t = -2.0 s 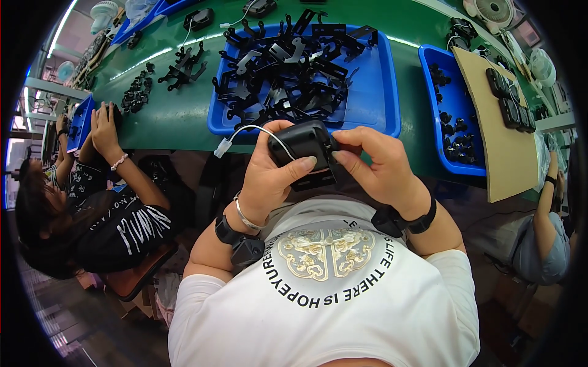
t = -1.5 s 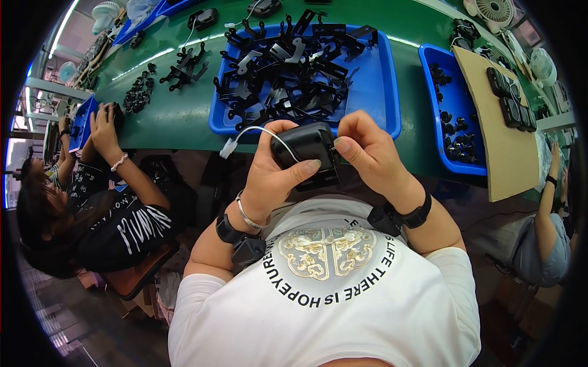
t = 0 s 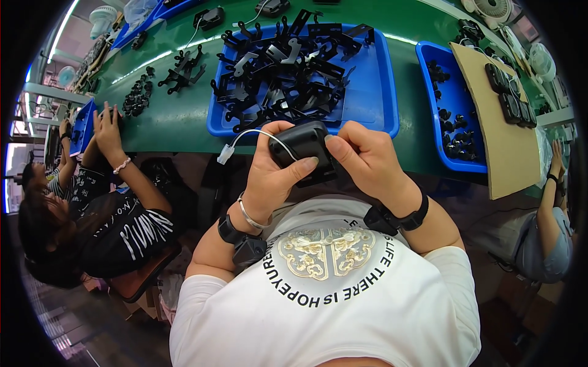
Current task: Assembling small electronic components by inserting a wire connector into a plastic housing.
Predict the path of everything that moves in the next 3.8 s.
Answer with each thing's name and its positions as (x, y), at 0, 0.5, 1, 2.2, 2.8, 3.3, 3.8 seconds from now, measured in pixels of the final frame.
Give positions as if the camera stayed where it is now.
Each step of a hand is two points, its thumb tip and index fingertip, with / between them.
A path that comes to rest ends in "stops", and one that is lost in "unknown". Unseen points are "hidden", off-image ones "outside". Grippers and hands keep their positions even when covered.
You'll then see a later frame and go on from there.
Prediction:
black housing with bracket and white wire: (300, 148) (299, 145) (299, 145) (276, 127) (261, 130) (256, 125) (252, 113)
small black knob screw: (331, 143) (331, 142) (334, 142) (303, 115) (287, 118) (283, 111) (280, 97)
left hand: (313, 163)/(291, 127) (311, 159)/(290, 125) (311, 163)/(288, 125) (291, 142)/(260, 113) (281, 137)/(253, 111) (277, 137)/(249, 112) (269, 127)/(237, 107)
right hand: (327, 149)/(339, 147) (330, 143)/(336, 137) (330, 149)/(343, 143) (320, 173)/(311, 105) (318, 194)/(298, 126) (321, 181)/(306, 105) (308, 148)/(299, 85)

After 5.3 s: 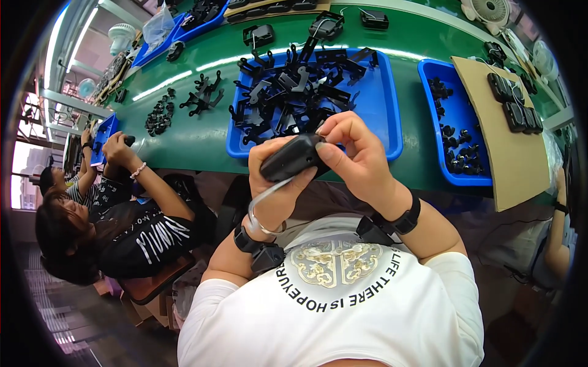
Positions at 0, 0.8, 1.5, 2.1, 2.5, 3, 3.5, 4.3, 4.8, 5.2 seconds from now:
black housing with bracket and white wire: (292, 158) (300, 198) (298, 192) (314, 168) (306, 203) (317, 196) (300, 166) (305, 171) (316, 161) (321, 163)
small black knob screw: hidden hidden hidden hidden hidden hidden (396, 184) (331, 166) (341, 149) (353, 155)
left hand: (312, 170)/(285, 142) (328, 212)/(295, 178) (321, 210)/(287, 175) (314, 193)/(295, 136) (305, 229)/(305, 170) (312, 223)/(321, 170) (312, 182)/(296, 142) (298, 166)/(302, 145) (295, 152)/(310, 136) (299, 155)/(314, 138)
right hand: (321, 151)/(318, 132) (327, 214)/(324, 166) (322, 214)/(322, 168) (324, 180)/(322, 142) (446, 128)/(447, 116) (469, 123)/(471, 121) (398, 189)/(402, 183) (338, 173)/(333, 158) (341, 151)/(341, 139) (344, 145)/(352, 154)

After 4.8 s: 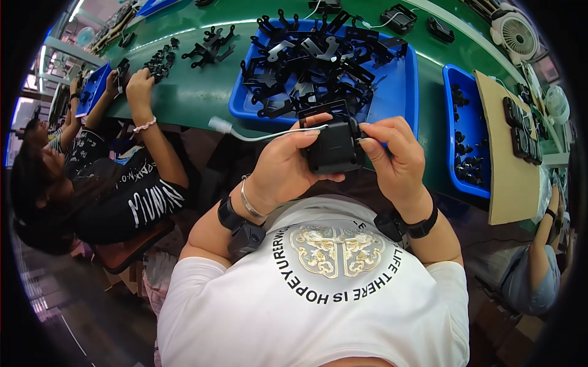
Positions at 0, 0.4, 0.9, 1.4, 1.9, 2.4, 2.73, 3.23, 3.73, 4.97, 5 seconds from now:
black housing with bracket and white wire: (332, 145) (338, 149) (333, 147) (336, 153) (335, 159) (329, 147) (328, 153) (329, 156) (308, 134) (293, 116) (294, 117)
small black knob screw: (362, 139) (371, 145) (364, 140) (367, 147) (368, 157) (364, 155) (360, 158) (351, 139) (339, 115) (318, 101) (322, 103)
left hand: (312, 133)/(329, 115) (316, 138)/(333, 119) (310, 130)/(325, 114) (306, 134)/(335, 125) (320, 160)/(336, 129) (333, 169)/(325, 122) (336, 172)/(327, 127) (340, 173)/(333, 134) (320, 147)/(305, 115) (308, 128)/(291, 105) (307, 128)/(290, 105)
right hand: (361, 141)/(364, 129) (364, 134)/(369, 143) (375, 138)/(370, 140) (372, 126)/(370, 132) (369, 151)/(368, 148) (366, 153)/(365, 150) (363, 155)/(364, 150) (362, 144)/(363, 151) (349, 186)/(342, 134) (336, 152)/(344, 90) (339, 149)/(352, 85)

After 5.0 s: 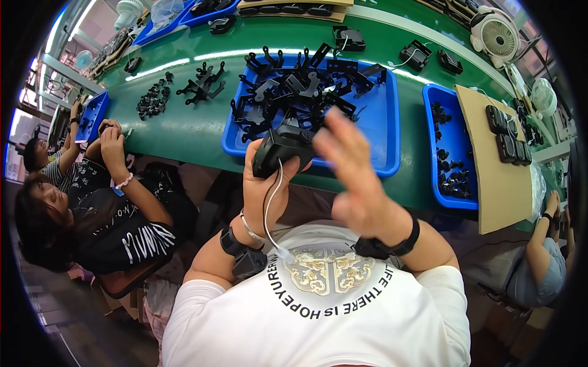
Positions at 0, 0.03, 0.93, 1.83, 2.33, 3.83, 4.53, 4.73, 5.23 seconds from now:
black housing with bracket and white wire: (283, 152) (284, 153) (283, 151) (305, 151) (334, 177) (303, 171) (313, 181) stops
small black knob screw: hidden hidden hidden hidden hidden (340, 174) (345, 182) stops
left hand: (298, 163)/(281, 142) (297, 163)/(281, 142) (295, 161)/(281, 138) (304, 165)/(296, 138) (309, 188)/(307, 129) (307, 183)/(284, 142) (320, 187)/(307, 149) (318, 188)/(304, 149) (322, 184)/(307, 147)
right hand: (325, 183)/(329, 124) (328, 180)/(336, 119) (301, 212)/(313, 131) (325, 170)/(327, 131) (339, 164)/(333, 135) (357, 191)/(348, 157) (348, 192)/(353, 185) (355, 189)/(358, 180) (349, 188)/(354, 177)

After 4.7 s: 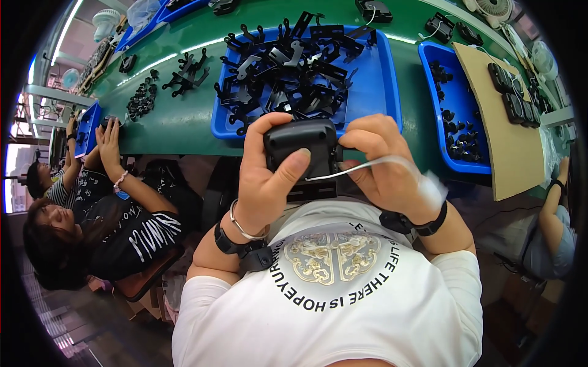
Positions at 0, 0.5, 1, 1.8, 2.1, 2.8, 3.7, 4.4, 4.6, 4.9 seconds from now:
black housing with bracket and white wire: (300, 150) (305, 150) (303, 152) (309, 156) (305, 150) (311, 135) (318, 143) (321, 136) (322, 134) (319, 126)
small black knob screw: (339, 151) (345, 152) (341, 155) (344, 155) (341, 153) (343, 141) (345, 156) (346, 152) (350, 149) (346, 138)
left hand: (308, 159)/(289, 119) (312, 154)/(292, 117) (312, 157)/(293, 118) (315, 160)/(298, 121) (311, 153)/(291, 115) (329, 189)/(290, 92) (332, 177)/(307, 104) (329, 164)/(315, 95) (328, 163)/(315, 94) (327, 154)/(309, 90)
right hand: (349, 156)/(353, 145) (345, 156)/(349, 144) (344, 160)/(348, 140) (339, 173)/(347, 146) (337, 191)/(336, 130) (339, 173)/(336, 114) (343, 169)/(336, 126) (352, 160)/(342, 119) (353, 155)/(346, 130) (353, 147)/(354, 130)

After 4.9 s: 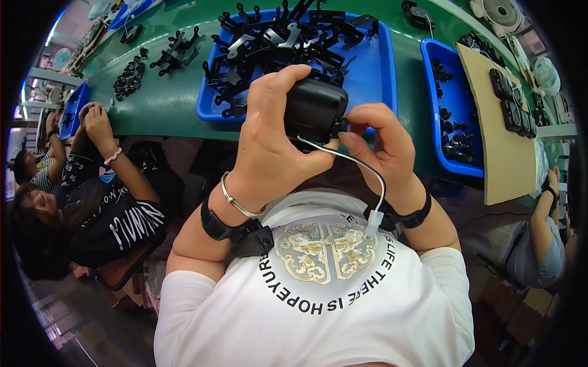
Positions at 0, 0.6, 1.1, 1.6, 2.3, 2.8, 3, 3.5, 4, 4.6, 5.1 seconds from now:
black housing with bracket and white wire: (313, 110) (319, 107) (323, 110) (298, 104) (319, 107) (302, 104) (281, 95) (277, 105) (267, 103) (278, 103) (275, 96)
small black knob screw: (342, 126) (346, 122) (342, 116) (336, 109) (355, 112) (336, 112) (315, 100) (315, 97) (306, 93) (319, 95) (315, 91)
left hand: (320, 141)/(306, 71) (331, 136)/(311, 66) (332, 144)/(316, 68) (321, 141)/(273, 64) (333, 142)/(293, 65) (327, 142)/(280, 69) (313, 127)/(253, 65) (309, 131)/(245, 74) (302, 122)/(232, 76) (308, 121)/(247, 75) (305, 120)/(246, 64)
right hand: (349, 136)/(350, 118) (342, 127)/(351, 110) (337, 125)/(339, 100) (338, 123)/(343, 106) (363, 110)/(351, 109) (355, 107)/(336, 89) (324, 146)/(316, 95) (324, 170)/(319, 100) (331, 177)/(327, 95) (330, 169)/(317, 95) (354, 142)/(323, 93)

